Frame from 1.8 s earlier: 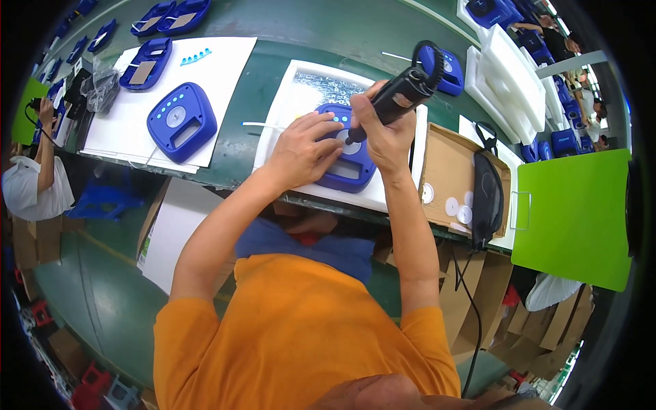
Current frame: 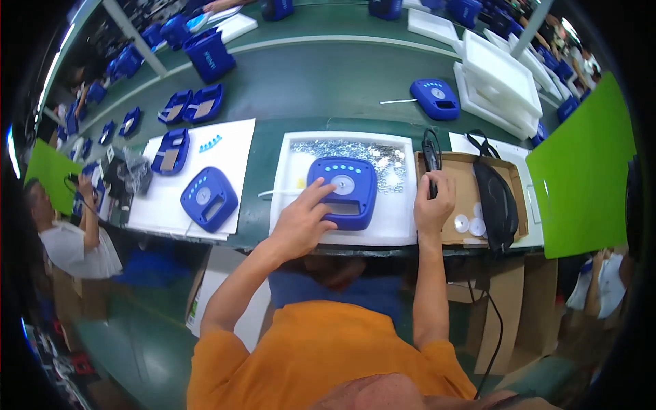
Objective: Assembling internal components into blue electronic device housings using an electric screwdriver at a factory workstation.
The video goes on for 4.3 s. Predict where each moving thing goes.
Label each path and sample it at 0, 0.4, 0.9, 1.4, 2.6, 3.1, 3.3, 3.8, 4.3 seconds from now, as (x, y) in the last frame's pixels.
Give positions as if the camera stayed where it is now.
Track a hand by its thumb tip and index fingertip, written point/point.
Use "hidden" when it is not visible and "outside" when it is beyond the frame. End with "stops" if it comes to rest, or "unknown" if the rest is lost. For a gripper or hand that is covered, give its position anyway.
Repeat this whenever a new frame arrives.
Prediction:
blue device housing with white disc: (342, 192) (345, 90) (363, 88) stops
open cardboard box of white discs: hidden (461, 280) (461, 280) (461, 280) (447, 288) (438, 297) (441, 294) (455, 286) (455, 286)
left hand: (332, 225)/(328, 215) (349, 117)/(340, 100) (360, 247)/(371, 239) (357, 269)/(376, 257) (355, 273)/(367, 265) (357, 275)/(366, 267) (354, 274)/(369, 266) (354, 278)/(365, 268) (350, 276)/(364, 273)
right hand: (426, 177)/(430, 173) (423, 177)/(426, 177) (423, 186)/(427, 186) (403, 275)/(407, 276) (426, 320)/(429, 318) (394, 347)/(394, 343) (396, 331)/(400, 330) (406, 300)/(407, 301) (409, 316)/(409, 311)

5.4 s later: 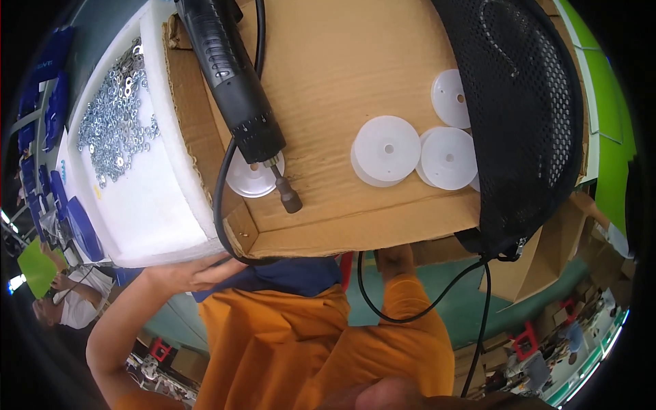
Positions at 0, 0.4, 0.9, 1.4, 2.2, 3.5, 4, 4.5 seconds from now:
handful of white plastic discs: hidden hidden hidden hidden (340, 316) (346, 43) stops
left hand: (221, 265)/(243, 254) (217, 265)/(239, 255) (221, 257)/(249, 248) (232, 247)/(250, 234) (246, 236)/(253, 218) (241, 241)/(250, 222) (235, 251)/(245, 230) (240, 263)/(259, 238)
right hand: (392, 225)/(394, 212) (386, 208)/(389, 197) (374, 195)/(378, 184) (390, 187)/(397, 174) (330, 322)/(342, 289) (324, 247)/(331, 256) unknown

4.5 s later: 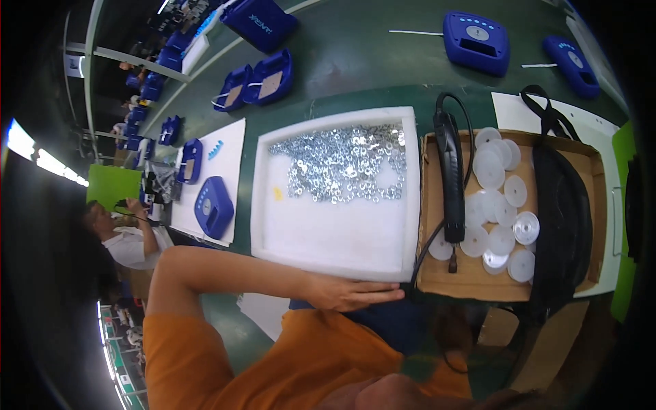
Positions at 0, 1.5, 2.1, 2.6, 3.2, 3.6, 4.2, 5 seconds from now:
handful of white plastic discs: hidden hidden hidden hidden hidden (474, 314) (398, 344) (499, 226)
left hand: (352, 304)/(379, 293) (341, 308)/(361, 302) (340, 303)/(359, 298) (345, 306)/(364, 297) (366, 297)/(383, 287) (372, 295)/(379, 283) (366, 292)/(378, 284) (291, 134)/(290, 126)

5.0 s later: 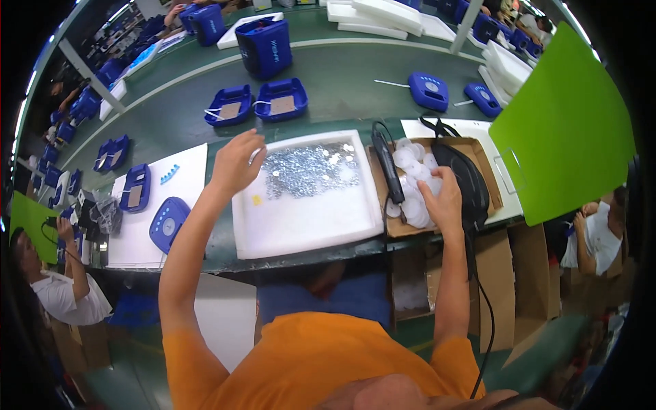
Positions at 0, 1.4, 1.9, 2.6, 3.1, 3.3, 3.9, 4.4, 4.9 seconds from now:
blue device housing: (281, 100) (293, 220) (300, 212) (310, 203) stops
white plastic disc: hidden hidden hidden hidden hidden hidden (419, 179) (316, 197) (311, 196)
left hand: (261, 153)/(260, 146) (258, 196)/(265, 203) (250, 179)/(271, 179) (255, 188)/(256, 184) (261, 182)/(261, 183) (260, 181)/(259, 180) (254, 198)/(252, 197) (278, 204)/(275, 202) (279, 203)/(278, 201)
right hand: (421, 183)/(433, 172) (340, 199)/(338, 176) (342, 199)/(344, 187) (345, 196)/(355, 194) (429, 174)/(429, 173) (415, 185)/(420, 181) (419, 180)/(425, 181) (321, 189)/(326, 188) (314, 189)/(318, 184)

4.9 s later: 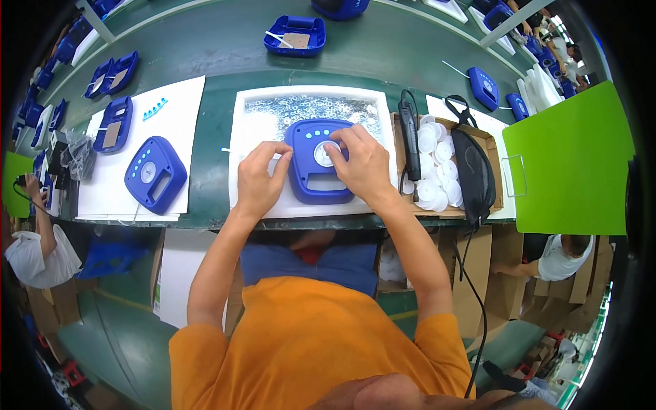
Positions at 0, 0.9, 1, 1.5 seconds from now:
small metal washer: hidden (372, 112) (373, 117) (342, 138)
right hand: (330, 146)/(334, 141) (371, 120)/(376, 118) (375, 119)/(379, 119) (348, 138)/(352, 139)

